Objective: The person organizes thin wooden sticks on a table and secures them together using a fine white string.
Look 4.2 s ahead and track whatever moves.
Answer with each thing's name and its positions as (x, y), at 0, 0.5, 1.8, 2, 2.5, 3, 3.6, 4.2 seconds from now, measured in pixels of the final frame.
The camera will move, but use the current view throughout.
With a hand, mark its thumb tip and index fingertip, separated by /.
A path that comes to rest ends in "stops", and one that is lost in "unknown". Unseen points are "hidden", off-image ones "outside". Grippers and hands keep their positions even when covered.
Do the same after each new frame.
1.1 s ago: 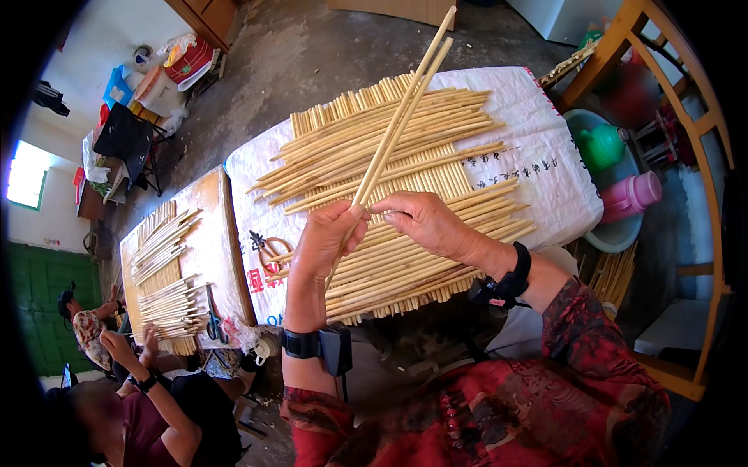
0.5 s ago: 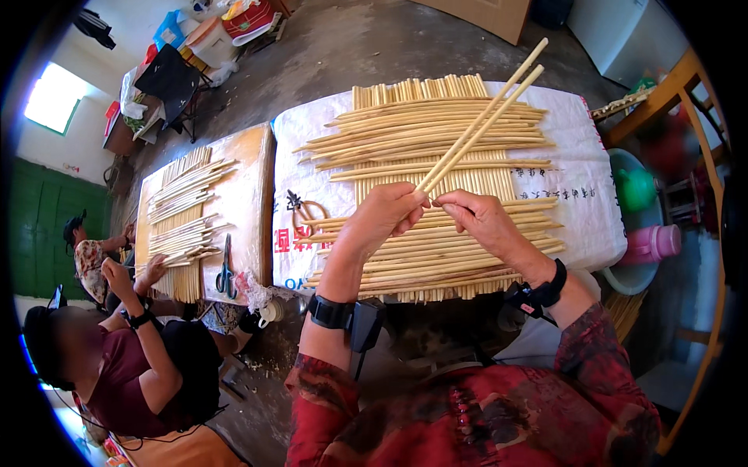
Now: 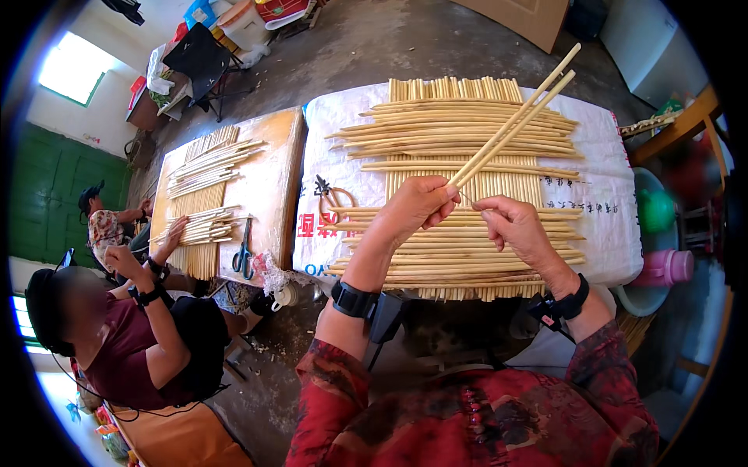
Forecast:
pair of long thin wooden sticks: (467, 170) (469, 171) (474, 175) (474, 177) (475, 179) (476, 178) (491, 187) (510, 252)
needle with fine white string: (469, 200) (468, 204) (471, 209) (471, 210) (470, 209) (469, 208) (476, 210) (495, 237)
left hand: (455, 187)/(457, 204) (451, 190)/(454, 207) (451, 199)/(453, 215) (451, 201)/(453, 216) (453, 199)/(457, 217) (453, 199)/(458, 214) (462, 214)/(459, 222) (467, 258)/(475, 236)
right hand: (486, 214)/(475, 209) (484, 216)/(475, 212) (483, 219)/(476, 215) (484, 220)/(476, 216) (484, 219)/(476, 215) (484, 217)/(476, 214) (488, 214)/(481, 209) (496, 238)/(496, 225)

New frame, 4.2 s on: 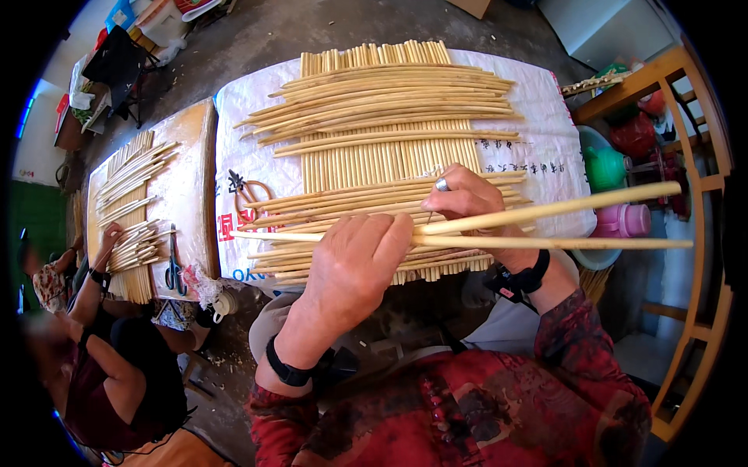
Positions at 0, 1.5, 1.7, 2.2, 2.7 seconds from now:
pair of long thin wooden sticks: (450, 232) (414, 162) (426, 164) (431, 150) (438, 148)
left hand: (400, 244)/(405, 219) (393, 193)/(386, 209) (404, 189)/(390, 200) (407, 180)/(396, 189) (413, 175)/(401, 188)
right hand: (432, 216)/(429, 201) (410, 188)/(399, 185) (421, 174)/(412, 184) (416, 159)/(416, 171) (423, 152)/(409, 159)

